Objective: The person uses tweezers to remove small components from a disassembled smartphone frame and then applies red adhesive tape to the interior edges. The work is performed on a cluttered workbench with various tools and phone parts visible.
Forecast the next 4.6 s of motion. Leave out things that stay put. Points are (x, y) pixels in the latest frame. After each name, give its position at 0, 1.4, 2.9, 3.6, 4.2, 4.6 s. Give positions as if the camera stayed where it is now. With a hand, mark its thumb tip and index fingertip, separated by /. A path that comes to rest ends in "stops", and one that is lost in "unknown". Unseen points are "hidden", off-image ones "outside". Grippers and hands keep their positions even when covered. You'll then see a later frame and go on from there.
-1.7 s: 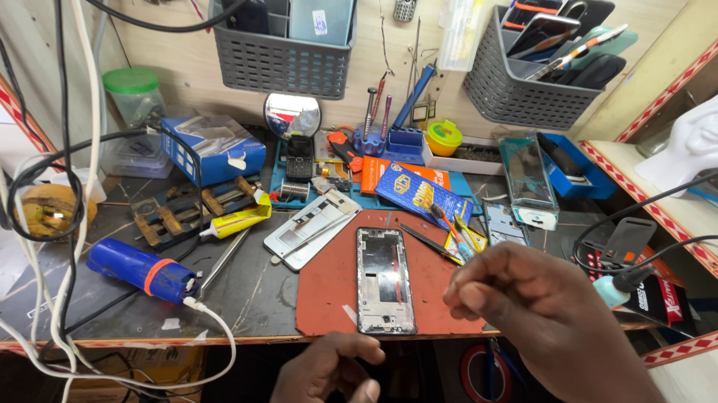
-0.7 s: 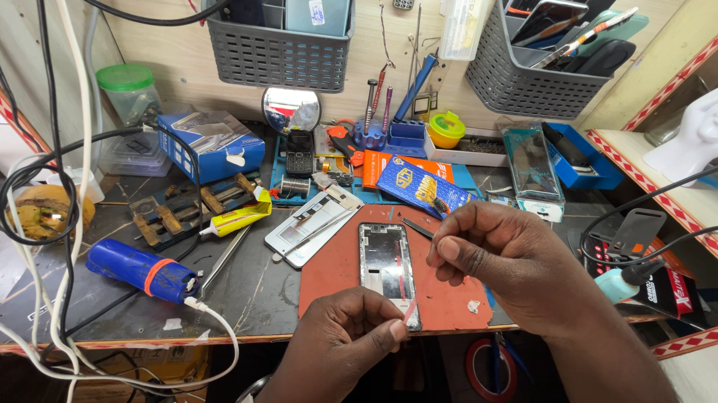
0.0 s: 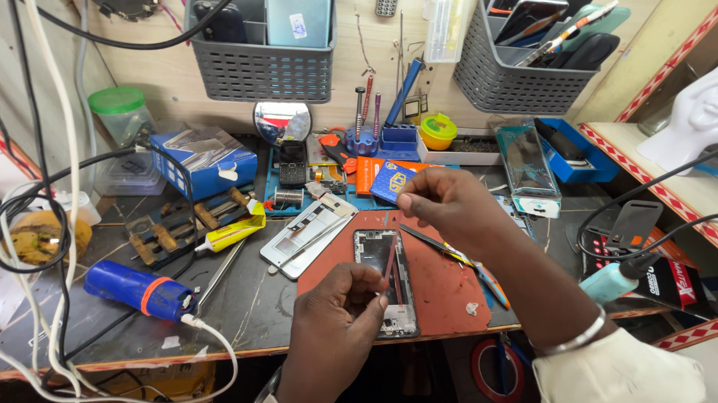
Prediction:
thin red adhesive tape strip: (392, 255) (387, 277) stops
left hand: (385, 300)/(379, 278) (397, 314)/(392, 310) (392, 312)/(389, 308) (365, 311)/(357, 289) (365, 300)/(358, 300) (367, 300)/(358, 299)
right hand: (400, 199)/(403, 203) (376, 242)/(381, 224) (374, 244)/(386, 208) (376, 241)/(386, 209) (383, 299)/(387, 217) (385, 317)/(389, 219)

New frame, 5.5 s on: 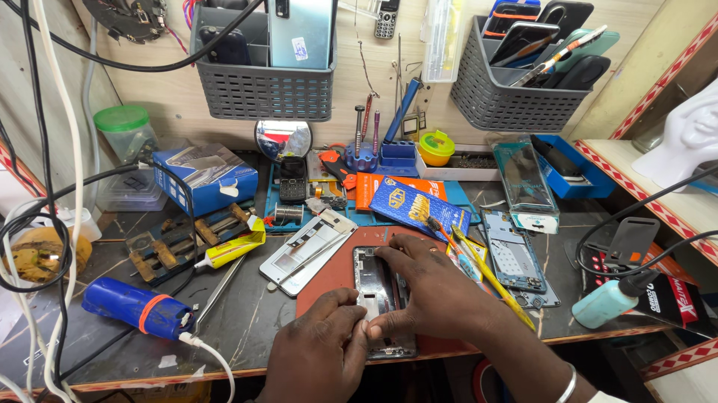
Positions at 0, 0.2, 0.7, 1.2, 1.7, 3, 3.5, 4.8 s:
smartphone frame: (383, 301) (383, 302) (375, 289) (405, 353) (416, 364) (400, 382) (399, 383) (393, 385)
thin red adhesive tape strip: (392, 296) (391, 296) (383, 291) (412, 348) (420, 358) hidden hidden hidden
left hand: (365, 329)/(361, 311) (368, 325)/(363, 312) (361, 310)/(346, 289) (378, 364)/(375, 330) (401, 375)/(393, 343) (404, 368)/(399, 345) (406, 367)/(401, 345) (399, 366)/(395, 352)
right hand: (374, 341)/(382, 251) (382, 343)/(385, 257) (389, 327)/(424, 259) (449, 353)/(452, 296) (448, 372)/(444, 319) (421, 376)/(421, 356) (420, 390)/(415, 357) (419, 379)/(410, 357)

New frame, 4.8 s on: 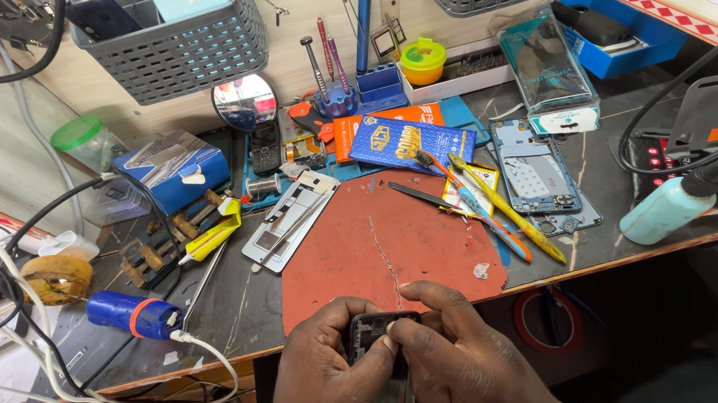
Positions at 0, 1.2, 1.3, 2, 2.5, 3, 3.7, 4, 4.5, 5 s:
smartphone frame: (381, 363) (395, 367) (392, 368) (386, 308) (379, 278) (393, 297) (404, 308) (405, 309) (343, 259) (363, 250)
thin red adhesive tape strip: hidden hidden hidden (385, 302) (383, 274) (397, 295) (415, 309) (414, 309) (349, 256) (368, 250)
left hand: (386, 341)/(385, 323) (398, 354)/(391, 322) (391, 351)/(385, 320) (334, 284)/(343, 239) (366, 307)/(359, 251) (372, 335)/(370, 266) (392, 338)/(387, 278) (383, 340)/(384, 274) (327, 291)/(323, 233) (347, 274)/(332, 232)
right hand: (411, 352)/(396, 330) (413, 348)/(415, 289) (413, 352)/(414, 287) (425, 337)/(415, 272) (411, 327)/(419, 301) (424, 290)/(427, 268) (432, 263)/(434, 246) (432, 264)/(433, 249) (603, 297)/(607, 279) (529, 351)/(544, 339)

